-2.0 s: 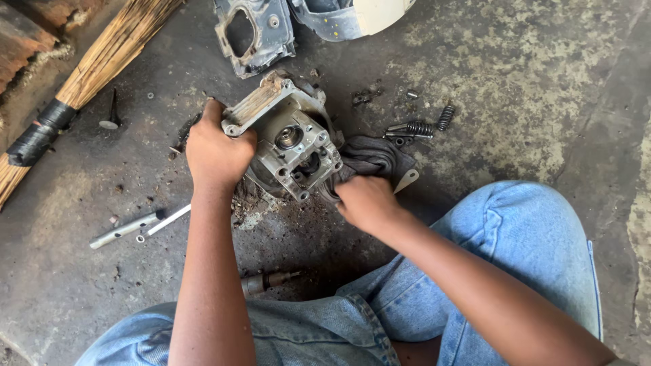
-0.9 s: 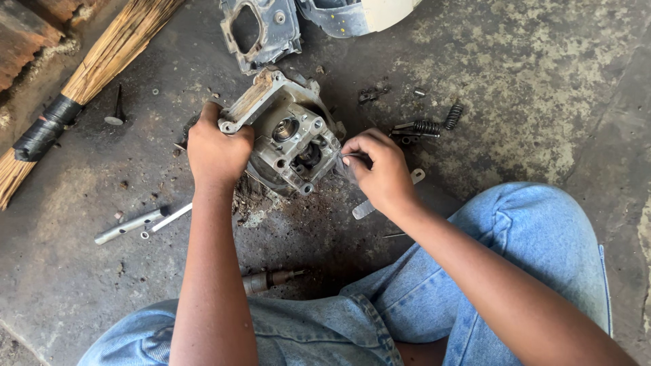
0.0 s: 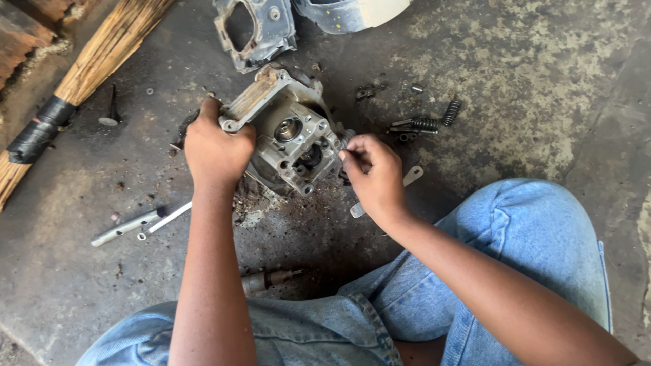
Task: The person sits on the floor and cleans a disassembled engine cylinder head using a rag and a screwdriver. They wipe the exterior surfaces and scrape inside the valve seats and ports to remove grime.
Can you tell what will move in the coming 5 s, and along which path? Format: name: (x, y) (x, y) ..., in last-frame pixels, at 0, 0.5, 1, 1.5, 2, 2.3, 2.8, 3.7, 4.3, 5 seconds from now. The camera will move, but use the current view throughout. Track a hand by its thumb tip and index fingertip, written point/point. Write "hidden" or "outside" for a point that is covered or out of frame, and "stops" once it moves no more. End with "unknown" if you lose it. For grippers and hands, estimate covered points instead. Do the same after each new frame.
metal engine cylinder head: (283, 130) (280, 125) (286, 128) (286, 120) (276, 126) (277, 122) (276, 123) (290, 133) (300, 141) (304, 137)
dark grey rag: (351, 165) (350, 149) (347, 151) (350, 152) (364, 157) stops
green-handled screwdriver: (404, 233) (404, 233) (404, 233) (404, 233) (404, 233) (401, 208) (359, 144) (360, 157) (360, 173) (353, 172)
left hand: (241, 132)/(224, 115) (239, 125)/(222, 109) (257, 100)/(239, 103) (338, 153)/(253, 78) (339, 158)/(252, 78) (327, 148)/(240, 76) (328, 147)/(243, 74) (304, 112)/(258, 81) (303, 124)/(276, 75) (303, 119)/(281, 72)
right hand: (342, 156)/(348, 152) (345, 156)/(341, 147) (348, 148)/(343, 139) (354, 153)/(344, 139) (417, 227)/(421, 210) (410, 218)/(412, 209) (362, 155)/(357, 141) (358, 155)/(365, 159) (348, 172)/(351, 186) (348, 176)/(353, 178)

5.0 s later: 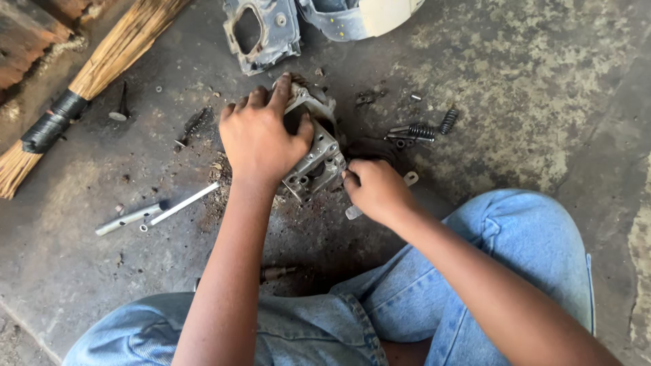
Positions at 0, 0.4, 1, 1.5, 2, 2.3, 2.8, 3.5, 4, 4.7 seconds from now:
green-handled screwdriver: (348, 174) (345, 186) (365, 186) (356, 186) (358, 167) (356, 165) (336, 189) (348, 154) (344, 159) (337, 167)
left hand: (303, 120)/(283, 73) (289, 112)/(278, 73) (289, 113)/(276, 76) (277, 123)/(258, 122) (262, 131)/(246, 92) (260, 134)/(249, 103) (285, 138)/(275, 103) (267, 112)/(245, 74) (267, 114)/(247, 78) (274, 91)/(267, 72)
right hand: (344, 177)/(350, 180) (349, 191)/(355, 194) (363, 193)/(367, 192) (353, 193)/(360, 191) (358, 174)/(358, 175) (356, 174)/(355, 177) (334, 202)/(336, 202) (356, 158)/(359, 172) (347, 151)/(353, 164) (353, 178)/(361, 176)

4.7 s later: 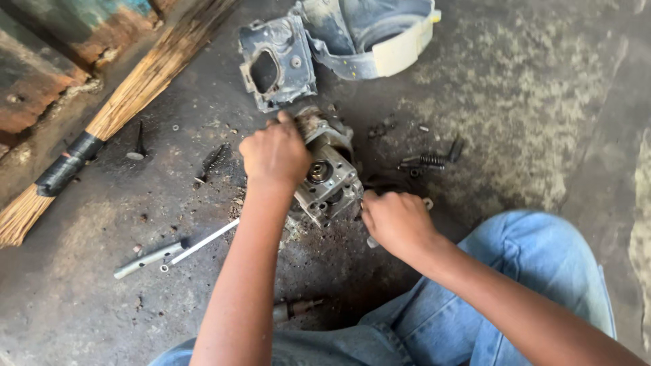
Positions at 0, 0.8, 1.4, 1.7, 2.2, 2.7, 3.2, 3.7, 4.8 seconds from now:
metal engine cylinder head: (320, 168) (320, 164) (316, 164) (319, 165) (317, 163) (313, 163) (310, 158) stops
green-handled screwdriver: (363, 205) (382, 190) (376, 194) (377, 193) (365, 188) (353, 200) (360, 204) (354, 164) hidden
left hand: (289, 135)/(280, 117) (296, 134)/(279, 122) (282, 139)/(275, 124) (284, 139)/(274, 123) (296, 136)/(276, 135) (291, 136)/(283, 117) (303, 126)/(277, 119) (274, 127)/(263, 131) (278, 123)/(271, 125)
right hand: (367, 210)/(374, 208) (388, 193)/(386, 188) (385, 196)/(384, 195) (388, 195)/(384, 195) (382, 202)/(373, 191) (352, 202)/(352, 201) (360, 202)/(358, 197) (359, 169)/(358, 169) (367, 195)/(357, 184)

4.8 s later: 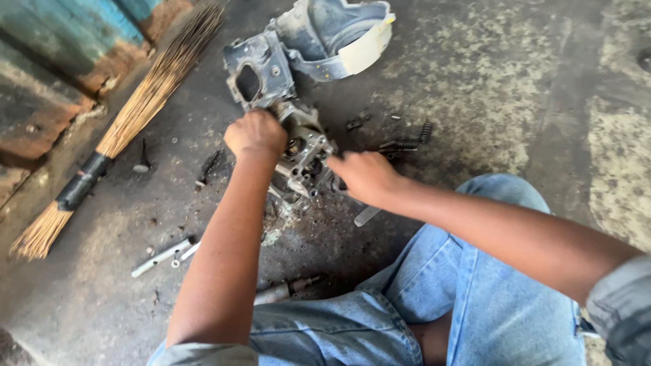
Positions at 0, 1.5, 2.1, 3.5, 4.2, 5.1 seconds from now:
metal engine cylinder head: (295, 149) (299, 153) (300, 152) (293, 166) (291, 156) (287, 150)
dark grey rag: (344, 185) (348, 185) (343, 189) (341, 199) (344, 197) (385, 209)
left hand: (266, 121)/(261, 124) (262, 118)/(259, 125) (265, 119)/(259, 123) (341, 169)/(305, 108) (326, 169)/(303, 99) (321, 165)/(285, 90)
right hand: (348, 177)/(339, 168) (343, 168)/(345, 170) (346, 166)/(347, 178) (340, 180)/(345, 182) (336, 172)/(342, 185) (388, 179)/(392, 176)

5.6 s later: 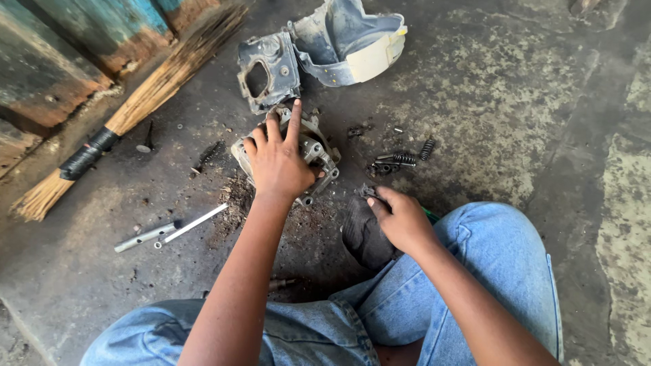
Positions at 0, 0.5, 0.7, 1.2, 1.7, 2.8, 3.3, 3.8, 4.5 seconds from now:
metal engine cylinder head: (288, 156) (288, 157) (290, 157) (288, 157) (278, 158) (268, 187) (267, 183) (266, 183) (282, 171)
left hand: (319, 175)/(294, 99) (318, 180)/(297, 106) (317, 179)/(300, 109) (317, 168)/(284, 103) (307, 159)/(240, 109) (284, 185)/(250, 173) (235, 198)/(204, 193) (239, 192)/(226, 191) (273, 160)/(266, 155)
right hand: (371, 202)/(380, 189) (371, 197)/(358, 194) (376, 189)/(358, 192) (393, 183)/(382, 181) (385, 187)/(376, 189) (372, 197)/(372, 194) (374, 197)/(373, 195) (373, 195)/(371, 194) (370, 194)/(367, 196)

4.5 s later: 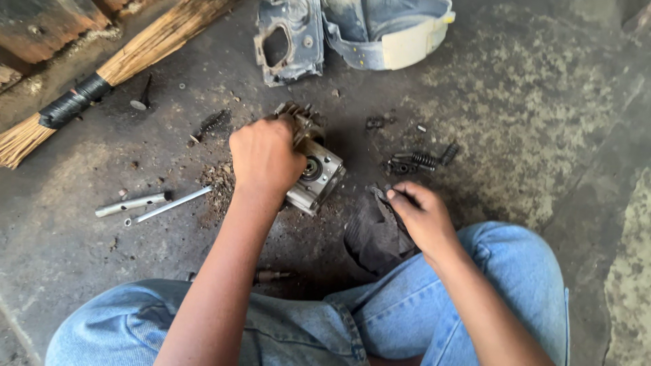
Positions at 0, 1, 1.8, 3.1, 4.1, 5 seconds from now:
metal engine cylinder head: (303, 161) (276, 151) (270, 150) (272, 151) (277, 152) (283, 153)
dark grey rag: (375, 232) (371, 241) (356, 230) (337, 223) stops
left hand: (293, 146)/(286, 140) (248, 136)/(234, 122) (241, 140)/(226, 126) (246, 135)/(226, 128) (253, 133)/(231, 122) (262, 132)/(237, 119)
right hand: (391, 197)/(387, 197) (336, 187)/(334, 184) (324, 180)/(321, 171) (318, 186)/(317, 180) (317, 189)/(323, 184) (322, 188)/(329, 184)

